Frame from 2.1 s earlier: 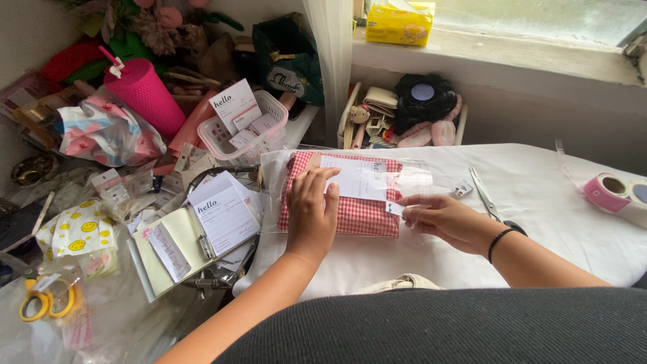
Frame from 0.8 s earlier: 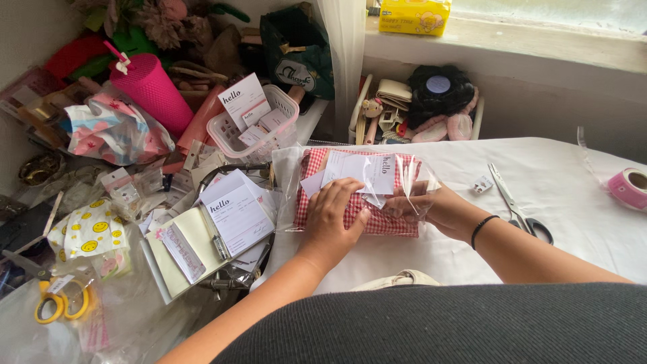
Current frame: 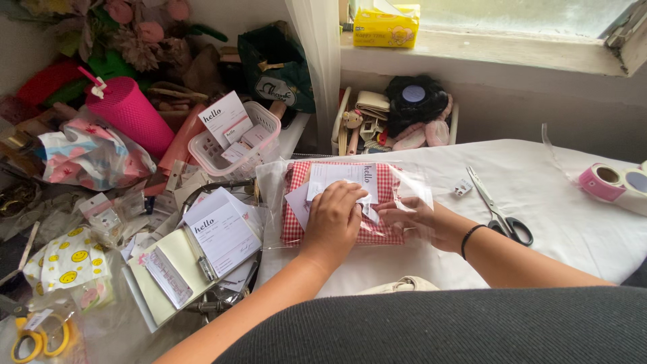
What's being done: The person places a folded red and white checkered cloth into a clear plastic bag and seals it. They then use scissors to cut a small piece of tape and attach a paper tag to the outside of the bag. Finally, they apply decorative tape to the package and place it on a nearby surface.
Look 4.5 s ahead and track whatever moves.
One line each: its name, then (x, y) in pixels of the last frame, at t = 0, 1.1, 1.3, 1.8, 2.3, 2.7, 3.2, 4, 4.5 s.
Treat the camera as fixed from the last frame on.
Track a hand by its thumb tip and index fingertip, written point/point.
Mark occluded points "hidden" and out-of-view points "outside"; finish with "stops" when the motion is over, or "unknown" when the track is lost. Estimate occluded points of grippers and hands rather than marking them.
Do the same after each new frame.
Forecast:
small white earring card: (370, 211) hidden hidden hidden hidden hidden hidden hidden (357, 214)
thin clear adhesive backing strip: hidden hidden hidden (433, 199) (434, 197) (436, 192) (453, 202) (516, 180) (511, 181)
left hand: (356, 207)/(363, 194) (388, 212)/(382, 203) (410, 206)/(404, 199) (423, 208)/(408, 201) (423, 210)/(403, 199) (422, 211)/(402, 199) (416, 216)/(401, 203) (412, 218)/(402, 204) (380, 165)/(391, 156)
right hand: (386, 214)/(378, 213) (430, 196)/(414, 197) (438, 197)/(425, 201) (427, 201)/(418, 210) (425, 203)/(413, 213) (428, 202)/(423, 212) (452, 197)/(444, 206) (520, 196)/(517, 198) (477, 225)/(479, 217)

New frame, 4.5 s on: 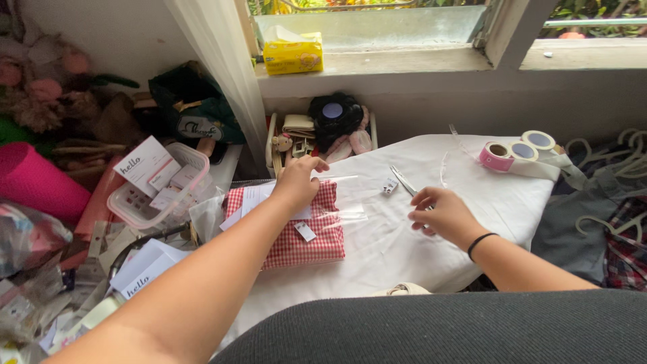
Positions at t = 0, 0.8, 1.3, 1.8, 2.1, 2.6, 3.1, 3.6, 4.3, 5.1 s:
red checkered cloth in clear plastic bag: (288, 222) (294, 230) (296, 220) (308, 226) (312, 227) (314, 228) (296, 172) (286, 170) (292, 201) (299, 199)
small white earring card: (305, 232) (321, 223) (326, 194) (326, 192) (334, 192) (334, 192) (324, 145) hidden hidden hidden
left hand: (317, 180)/(325, 170) (323, 180)/(317, 180) (270, 157)/(273, 166) (257, 172)/(269, 181) (249, 177)/(258, 180) (254, 178)/(257, 184) (237, 128)/(242, 131) (231, 171)/(241, 171) (255, 254)/(253, 256) (258, 248)/(252, 255)
right hand: (412, 216)/(413, 209) (366, 239)/(365, 243) (338, 187)/(336, 184) (330, 175)/(329, 171) (335, 167)/(331, 170) (336, 167)/(333, 172) (324, 111)/(320, 115) (333, 154)/(327, 152) (348, 235)/(343, 236) (348, 219)/(350, 230)

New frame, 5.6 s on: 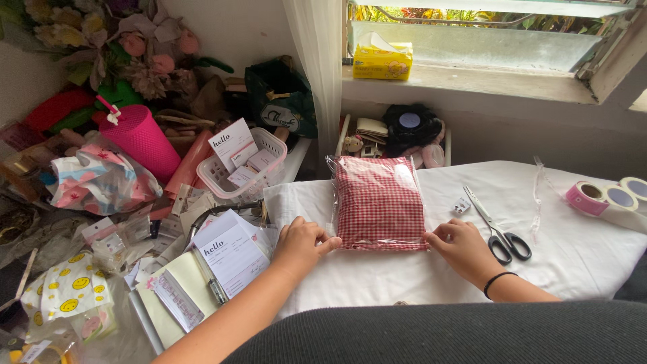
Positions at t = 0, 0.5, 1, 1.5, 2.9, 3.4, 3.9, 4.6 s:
red checkered cloth in clear plastic bag: (379, 203) (381, 201) (376, 203) (380, 203) (381, 228) (386, 233) (407, 214) (413, 220)
black-handled scissors: (495, 230) (495, 230) (495, 230) (495, 230) (514, 219) (549, 208) (557, 208) (557, 208)
left hand: (340, 243)/(325, 246) (348, 227)/(347, 203) (373, 216)/(371, 187) (376, 217)/(372, 194) (365, 249)/(385, 231) (363, 274)/(393, 250) (409, 254)/(421, 228) (357, 213)/(377, 209)
right hand: (424, 235)/(431, 243) (415, 224)/(413, 210) (381, 219)/(381, 190) (381, 219)/(382, 191) (463, 235)/(455, 209) (516, 215)/(503, 197) (440, 262)/(427, 219) (460, 246)/(455, 218)

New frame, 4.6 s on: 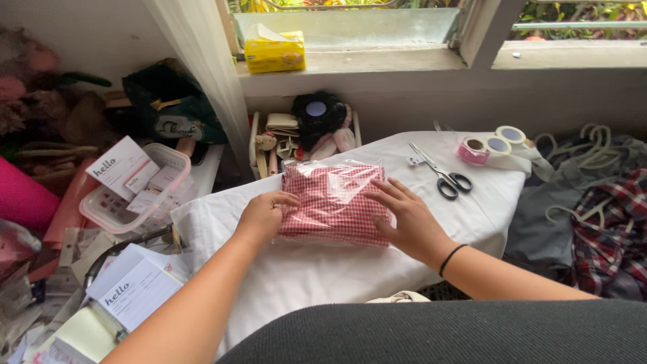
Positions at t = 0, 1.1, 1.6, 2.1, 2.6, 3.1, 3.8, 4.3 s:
red checkered cloth in clear plastic bag: (334, 204) (383, 193) stops
pink sticker roll: (473, 151) (476, 155) (472, 152) (472, 153) (475, 152) (459, 160) stops
pink rectangular sticker: hidden hidden hidden (481, 159) (477, 160) (452, 158) (419, 154) (392, 156)
left hand: (278, 210)/(298, 202) (490, 173)/(482, 165) (492, 166)/(484, 166) (486, 170)/(474, 171) (477, 163)/(469, 165) (442, 163)/(434, 167) (415, 164)/(410, 166) (388, 169)/(376, 175)
right hand: (375, 219)/(366, 194) (500, 165)/(499, 156) (492, 165)/(487, 163) (491, 164)/(484, 150) (495, 161)/(488, 155) (495, 168)/(487, 168) (424, 144)/(418, 157) (398, 149)/(391, 154)

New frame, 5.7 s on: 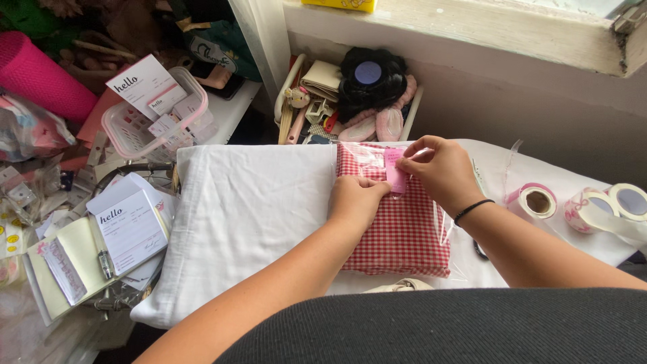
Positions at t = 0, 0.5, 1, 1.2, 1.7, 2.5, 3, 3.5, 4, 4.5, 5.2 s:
red checkered cloth in clear plastic bag: (392, 209) (395, 209) (395, 210) (393, 208) (388, 213) (375, 227) (365, 202) (350, 229) (364, 234) (404, 197) (348, 209)
small white earring card: hidden hidden hidden hidden hidden hidden (379, 139) (379, 186) (400, 191) hidden hidden
pink rectangular sticker: (395, 170) (398, 176) (398, 180) (396, 165) (395, 178) hidden hidden hidden hidden (438, 144) (349, 171)
left hand: (389, 185)/(385, 194) (390, 193)/(385, 198) (376, 185)/(370, 196) (341, 192)/(336, 192) (352, 215)/(337, 206) (350, 188)/(356, 195) (296, 156)/(294, 142) (315, 201)/(312, 191) (338, 187)/(308, 143) (368, 152)/(410, 165) (339, 187)/(334, 159)
right hand: (400, 164)/(406, 160) (397, 173)/(395, 164) (391, 186)/(389, 157) (377, 213)/(386, 172) (394, 205)/(405, 169) (358, 178)/(372, 168) (414, 169)/(393, 177) (373, 212)/(378, 207) (395, 218)/(417, 195) (379, 216)/(373, 177) (356, 219)/(358, 182)

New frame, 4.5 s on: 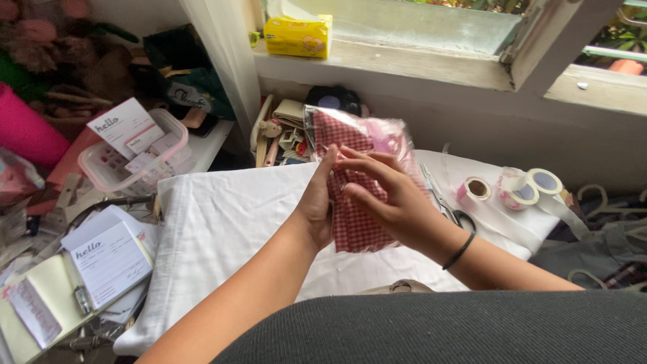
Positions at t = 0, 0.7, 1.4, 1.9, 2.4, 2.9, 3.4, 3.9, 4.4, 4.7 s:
red checkered cloth in clear plastic bag: (366, 182) (323, 210) (339, 212) (383, 193) (380, 227) (353, 218) (359, 214) stops
small white earring card: hidden hidden hidden (390, 145) (402, 188) (376, 177) (388, 178) (400, 179) stops
pink rectangular sticker: (384, 140) (321, 178) (338, 181) hidden hidden hidden hidden hidden hidden hidden
left hand: (335, 150)/(368, 164) (314, 193)/(306, 171) (307, 207)/(281, 200) (389, 189)/(396, 166) (327, 197)/(310, 194) (329, 199)/(306, 189) (438, 192)/(443, 178) (519, 205)/(527, 198) (521, 199)/(522, 195) (550, 208)/(543, 200)
right hand: (349, 195)/(341, 169) (331, 216)/(329, 186) (342, 213)/(341, 185) (417, 153)/(383, 158) (404, 208)/(400, 211) (407, 206)/(407, 193) (533, 200)/(533, 191) (548, 211)/(546, 202) (557, 218)/(539, 209) (554, 217)/(541, 209)

